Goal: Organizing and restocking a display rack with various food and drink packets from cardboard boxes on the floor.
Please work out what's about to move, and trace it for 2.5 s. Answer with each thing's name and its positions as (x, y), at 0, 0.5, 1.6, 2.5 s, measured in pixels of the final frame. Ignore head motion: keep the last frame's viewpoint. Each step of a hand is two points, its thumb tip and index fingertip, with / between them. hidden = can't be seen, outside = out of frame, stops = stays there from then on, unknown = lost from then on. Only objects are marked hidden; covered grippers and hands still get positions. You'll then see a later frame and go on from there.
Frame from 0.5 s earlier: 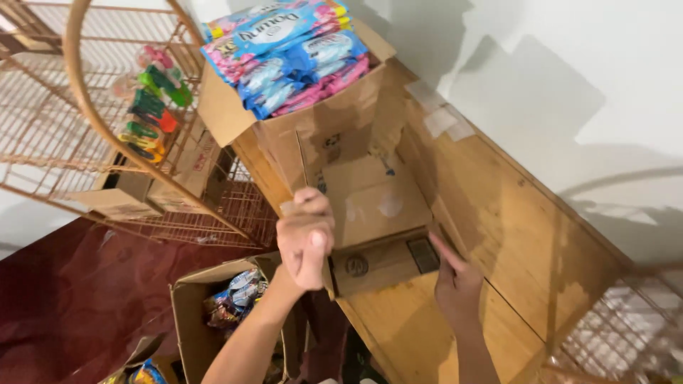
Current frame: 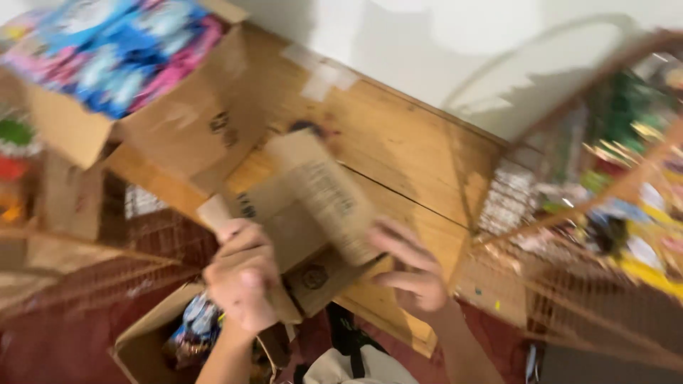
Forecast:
small cardboard box with yellow tape: (299, 229) (326, 229) (349, 225) outside
left hand: (256, 265)/(265, 284) (326, 228)/(315, 244) (282, 189)/(269, 174) outside
right hand: (391, 261)/(375, 277) (367, 308)/(361, 319) (427, 243)/(416, 223) (177, 383)/(163, 380)

